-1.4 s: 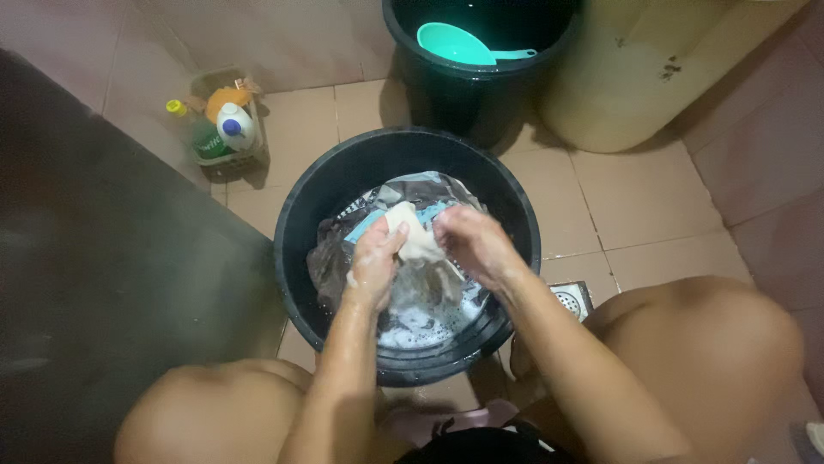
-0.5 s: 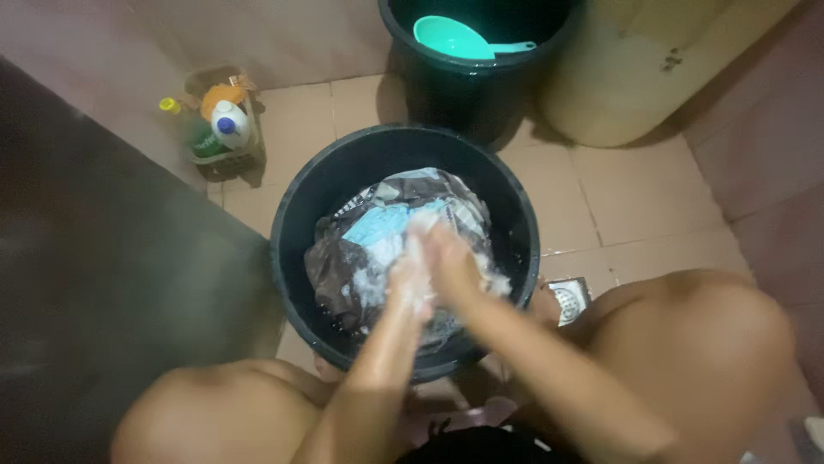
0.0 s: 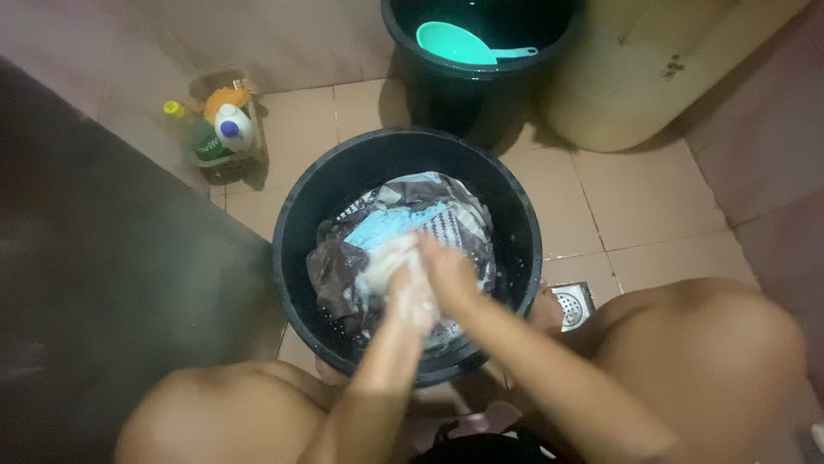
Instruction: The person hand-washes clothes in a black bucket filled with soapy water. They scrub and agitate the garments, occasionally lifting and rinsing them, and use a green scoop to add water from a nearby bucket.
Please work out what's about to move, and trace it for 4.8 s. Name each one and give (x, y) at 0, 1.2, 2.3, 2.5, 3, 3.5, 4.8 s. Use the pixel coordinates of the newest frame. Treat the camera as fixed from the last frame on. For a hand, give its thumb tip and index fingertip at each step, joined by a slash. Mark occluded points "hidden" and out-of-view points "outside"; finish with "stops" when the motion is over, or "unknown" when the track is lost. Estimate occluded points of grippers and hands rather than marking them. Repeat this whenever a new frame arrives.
cream cloth garment: (394, 262) (433, 246) (426, 262) (425, 270) (423, 274) (420, 265) (434, 255)
left hand: (415, 244)/(434, 248) (422, 238)/(430, 216) (423, 247)/(436, 251) (426, 249)/(436, 250) (433, 246)/(436, 256) (415, 248)/(425, 254) (416, 231)/(432, 232)
right hand: (425, 238)/(415, 266) (451, 213)/(434, 202) (405, 264)/(398, 252) (437, 231)/(423, 259) (430, 227)/(425, 258) (397, 270)/(384, 266) (433, 231)/(433, 211)

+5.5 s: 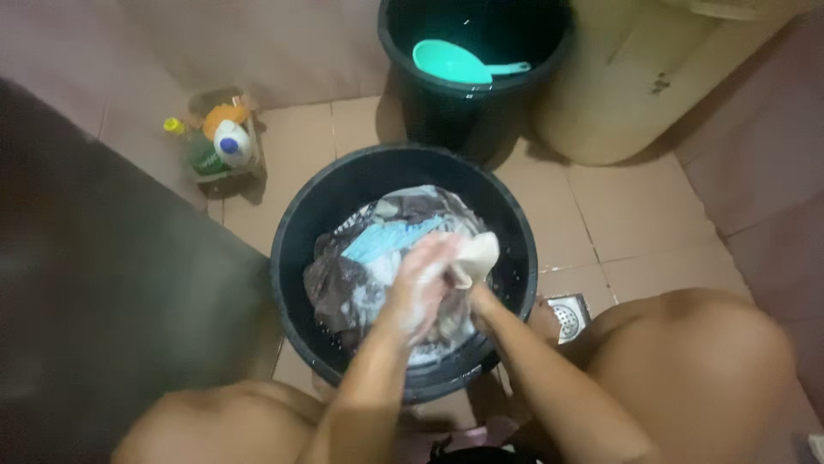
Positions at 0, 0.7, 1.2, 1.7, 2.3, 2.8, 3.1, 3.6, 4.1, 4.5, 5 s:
cream cloth garment: (471, 260) (413, 299) (443, 240) (447, 277) (454, 244) (457, 241) (443, 237) (438, 253) (437, 247) (438, 249) (452, 232)
green plastic scoop: (455, 63) (455, 63) (455, 63) (455, 63) (455, 63) (484, 77) (480, 69) (486, 35) (567, 48) (566, 215) (554, 216)
left hand: (448, 239)/(466, 245) (411, 259)/(442, 268) (433, 238)/(426, 205) (443, 254)/(447, 248) (457, 211)/(454, 219) (468, 189)/(464, 187) (445, 195)/(450, 181) (436, 232)/(446, 208) (443, 225)/(427, 216) (439, 237)/(433, 238) (444, 215)/(443, 213)
right hand: (440, 274)/(435, 277) (415, 294)/(414, 287) (482, 246)/(439, 255) (441, 252)/(439, 249) (484, 178)/(480, 156) (504, 85)/(521, 65) (506, 72)/(522, 62) (514, 42)/(509, 34) (582, 111)/(618, 95) (564, 239)/(561, 256) (550, 191)/(554, 184)

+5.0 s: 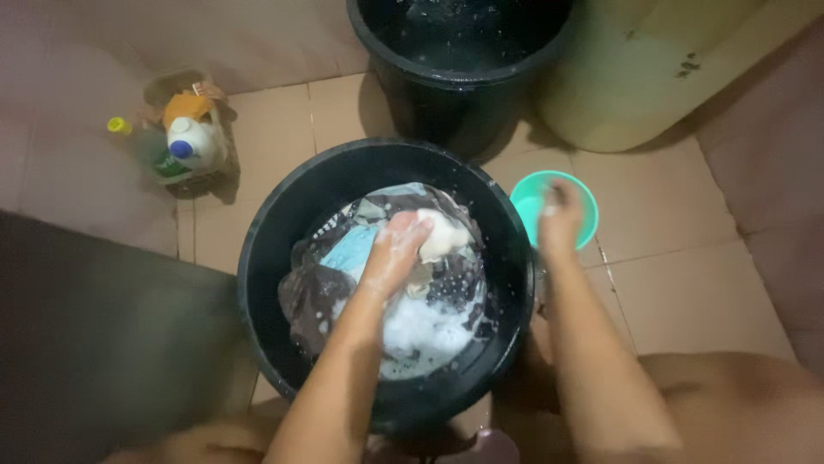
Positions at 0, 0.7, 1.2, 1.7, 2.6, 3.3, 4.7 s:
cream cloth garment: (438, 242) (425, 287) (439, 289) (421, 277) (431, 342) (412, 296) (433, 290)
left hand: (428, 225)/(428, 220) (422, 276)/(438, 278) (431, 303)/(446, 307) (340, 266)/(364, 266) (430, 352)/(422, 355) (390, 323)/(384, 324) (425, 287)/(428, 263)
right hand: (548, 187)/(552, 179) (402, 306)/(396, 300) (458, 262)/(434, 293) (471, 272)/(468, 273) (450, 353)/(445, 349) (436, 297)/(436, 299) (465, 287)/(405, 304)

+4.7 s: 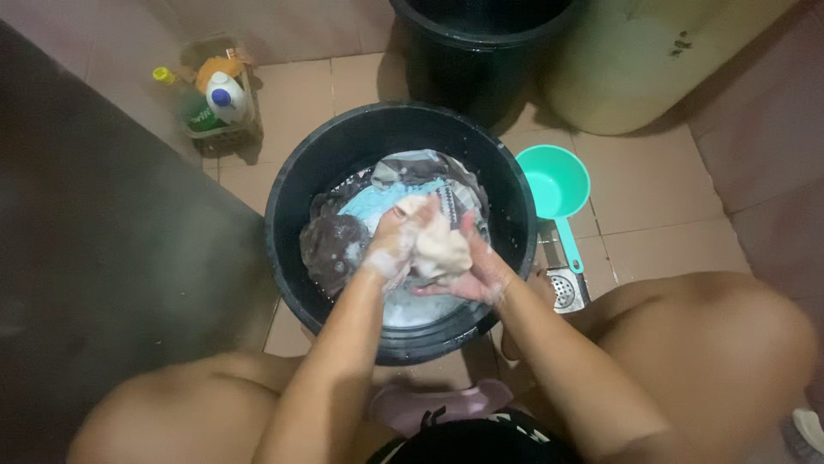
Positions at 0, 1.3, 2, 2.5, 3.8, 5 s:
cream cloth garment: (438, 245) (514, 194) (546, 180) stops
white cloth garment: hidden hidden hidden (407, 226) (441, 249) (446, 268)
left hand: (436, 211)/(439, 194) (385, 226)/(386, 233) (400, 252)/(396, 246) (392, 212)/(387, 203) (411, 211)/(427, 219) (436, 236)/(451, 241)
right hand: (471, 212)/(416, 231) (519, 161)/(495, 166) (448, 275)/(440, 281) (423, 213)/(417, 209) (441, 212)/(432, 213) (427, 214)/(429, 236)

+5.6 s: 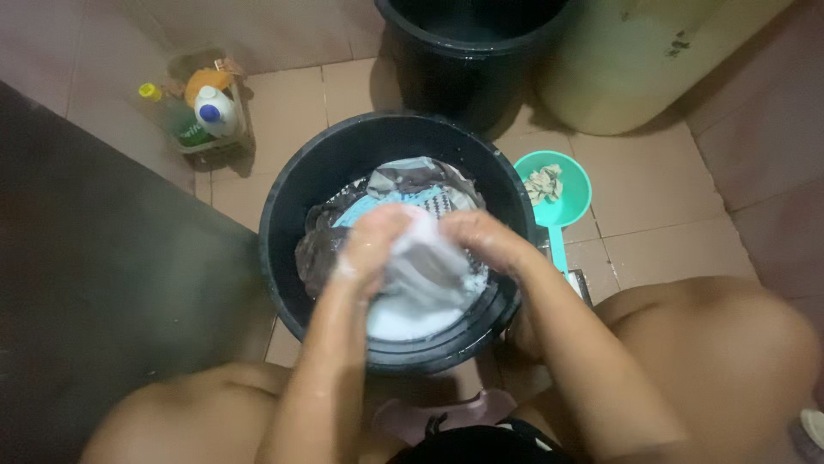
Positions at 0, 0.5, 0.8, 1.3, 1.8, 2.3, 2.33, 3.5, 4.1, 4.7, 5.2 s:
white cloth garment: (422, 253) (420, 266) (462, 280) (425, 237) (433, 273) (449, 242) (449, 239) (442, 230) (419, 248) (438, 232) (414, 250)
left hand: (405, 211)/(415, 206) (421, 234)/(442, 241) (458, 269)/(479, 282) (386, 211)/(415, 211) (426, 242)/(448, 252) (427, 219)/(447, 211) (423, 219)/(442, 207) (435, 287)/(436, 269) (416, 244)/(430, 234) (409, 261)/(408, 258) (415, 218)/(430, 229)
right hand: (435, 224)/(430, 235) (400, 231)/(402, 247) (429, 169)/(439, 202) (446, 251)/(440, 244) (415, 230)/(416, 243) (478, 198)/(451, 213) (479, 198)/(447, 215) (474, 171)/(463, 187) (439, 204)/(410, 216) (461, 195)/(461, 194) (401, 252)/(387, 234)

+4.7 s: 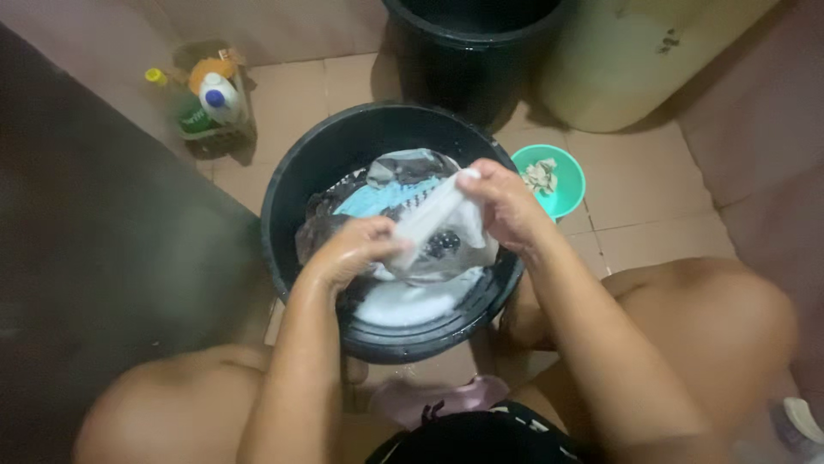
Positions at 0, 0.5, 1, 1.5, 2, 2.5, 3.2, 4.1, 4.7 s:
white cloth garment: (438, 219) (414, 236) (431, 253) (455, 253) (449, 224) (392, 237) (425, 225) (417, 268) (425, 272)
left hand: (409, 247)/(408, 244) (416, 205)/(430, 216) (432, 231)/(440, 242) (421, 233)/(438, 235) (398, 238)/(404, 230) (380, 201)/(408, 203) (409, 213)/(413, 198) (414, 227)/(430, 224) (424, 226)/(441, 227)
right hand: (461, 182)/(461, 182) (401, 238)/(388, 220) (437, 206)/(443, 210) (403, 246)/(402, 240) (501, 156)/(473, 181) (401, 302)/(403, 294) (435, 209)/(431, 203) (424, 225)/(411, 226) (435, 210)/(421, 217)

